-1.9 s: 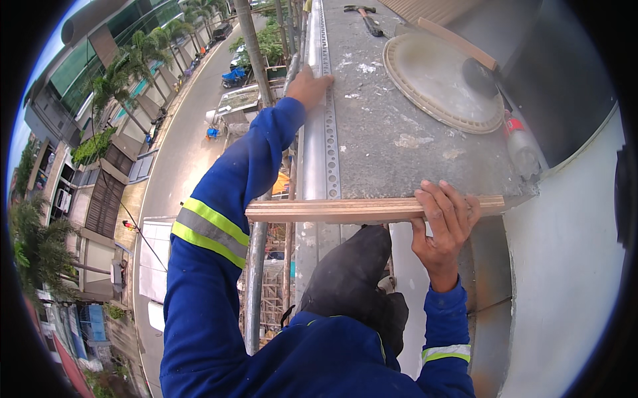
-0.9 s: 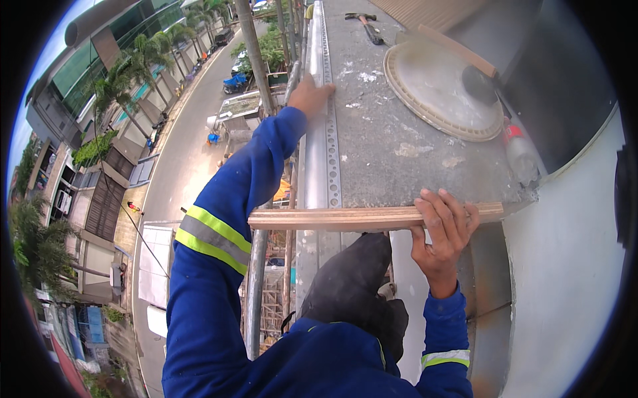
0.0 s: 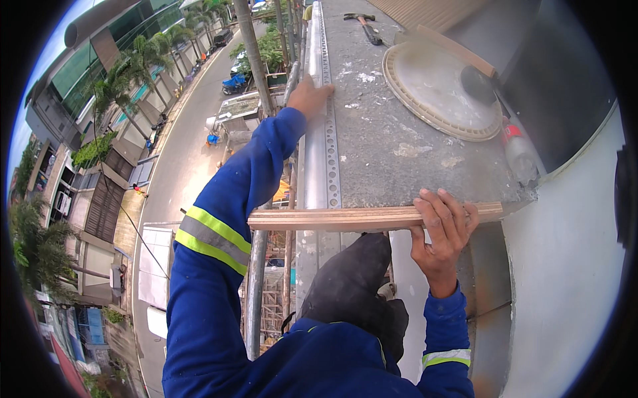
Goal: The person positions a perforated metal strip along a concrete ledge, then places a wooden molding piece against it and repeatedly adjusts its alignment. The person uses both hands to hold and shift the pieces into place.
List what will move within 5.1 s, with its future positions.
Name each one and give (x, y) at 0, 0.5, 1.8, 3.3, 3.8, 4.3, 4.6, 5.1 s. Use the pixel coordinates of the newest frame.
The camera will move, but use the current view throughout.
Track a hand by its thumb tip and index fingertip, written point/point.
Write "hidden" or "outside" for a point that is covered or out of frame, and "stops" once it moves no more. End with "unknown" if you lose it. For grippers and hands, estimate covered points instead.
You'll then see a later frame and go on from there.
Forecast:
plywood molding strip: (377, 218) (377, 218) (379, 218) (369, 235) (371, 233) (370, 230) (370, 230) (373, 225)
perforated metal strip: (322, 119) (322, 120) (323, 119) (337, 124) (337, 123) (335, 121) (333, 122) (327, 122)
right hand: (416, 220)/(415, 202) (416, 220)/(415, 202) (417, 221)/(416, 203) (422, 226)/(429, 212) (423, 226)/(430, 210) (421, 225)/(428, 209) (422, 224)/(426, 209) (421, 221)/(420, 209)

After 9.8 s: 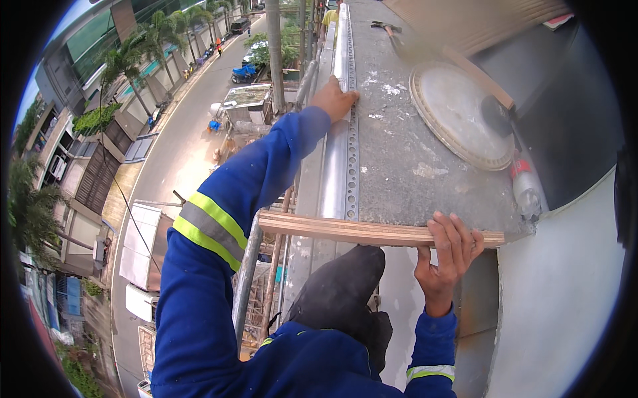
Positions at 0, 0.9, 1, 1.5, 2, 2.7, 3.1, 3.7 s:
plywood molding strip: (382, 235) (381, 234) (381, 233) (382, 234) (382, 235) (385, 234) (393, 235) (397, 234)
perforated metal strip: (345, 122) (338, 125) (337, 124) (334, 123) (335, 122) (332, 123) (321, 119) (320, 119)

